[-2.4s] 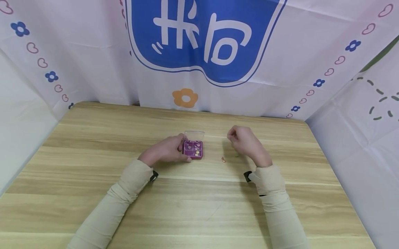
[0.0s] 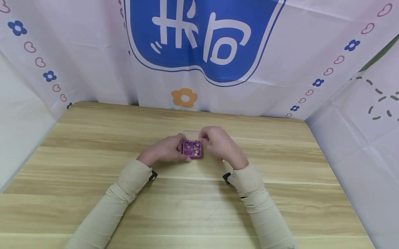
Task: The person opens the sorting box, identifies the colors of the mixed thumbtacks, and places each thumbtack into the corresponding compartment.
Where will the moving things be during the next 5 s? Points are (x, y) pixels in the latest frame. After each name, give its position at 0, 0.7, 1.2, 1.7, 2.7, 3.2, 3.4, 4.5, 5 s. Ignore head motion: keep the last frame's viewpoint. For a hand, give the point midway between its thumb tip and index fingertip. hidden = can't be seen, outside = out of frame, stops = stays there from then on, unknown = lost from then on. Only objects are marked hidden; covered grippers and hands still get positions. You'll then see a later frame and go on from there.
brass thumbtack: (200, 139) hidden hidden hidden (188, 147) stops
right hand: (195, 140) (185, 147) (182, 147) (182, 147) unknown

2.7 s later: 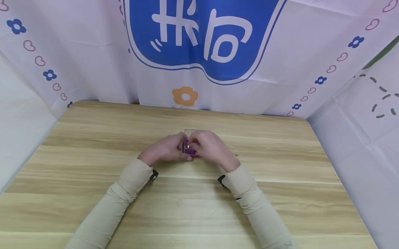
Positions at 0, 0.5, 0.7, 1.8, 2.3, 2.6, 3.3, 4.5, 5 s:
brass thumbtack: (236, 155) hidden hidden (237, 155) (236, 154) (233, 151) (226, 143) (205, 141) (195, 141)

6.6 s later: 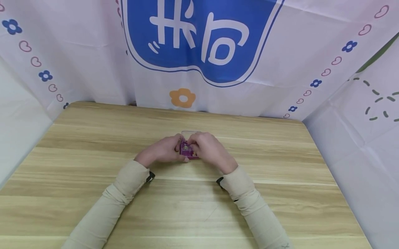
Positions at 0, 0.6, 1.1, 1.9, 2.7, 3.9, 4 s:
copper thumbtack: (220, 159) (220, 159) (220, 159) (220, 159) (219, 155) (215, 145) (215, 145)
right hand: (185, 145) (191, 144) (206, 146) (213, 158) (214, 155) (210, 144) (209, 143)

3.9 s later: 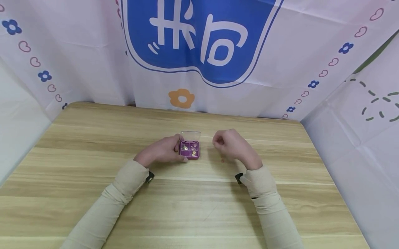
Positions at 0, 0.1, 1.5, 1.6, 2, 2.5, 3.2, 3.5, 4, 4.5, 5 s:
copper thumbtack: (214, 145) (214, 145) hidden hidden hidden hidden hidden hidden (184, 152) stops
right hand: (209, 144) (208, 143) (187, 148) (186, 148) (183, 149) (181, 150) (181, 151) (180, 151) (184, 149) (188, 147) (204, 149)

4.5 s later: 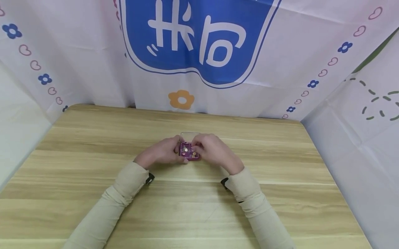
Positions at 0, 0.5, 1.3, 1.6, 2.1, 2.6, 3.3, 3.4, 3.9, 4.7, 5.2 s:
copper thumbtack: hidden hidden (223, 162) (222, 162) (220, 156) (217, 148) (210, 147) (209, 147) (200, 149) (188, 153) (186, 154)
right hand: (188, 148) (204, 150) (217, 161) (217, 161) (215, 155) (213, 150) (206, 148) (205, 148) (195, 151) (183, 155) (182, 154)

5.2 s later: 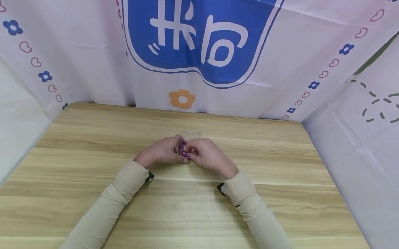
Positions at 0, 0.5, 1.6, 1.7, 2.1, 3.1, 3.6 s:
purple sorting box with clear lid: (186, 150) (190, 150) (197, 144) (197, 145) (194, 143) (195, 134) (195, 136)
left hand: (180, 153) (180, 152) (187, 142) (187, 137) (185, 134) (182, 131) (182, 135)
right hand: (182, 154) (193, 144) (198, 128) (198, 129) (194, 133) stops

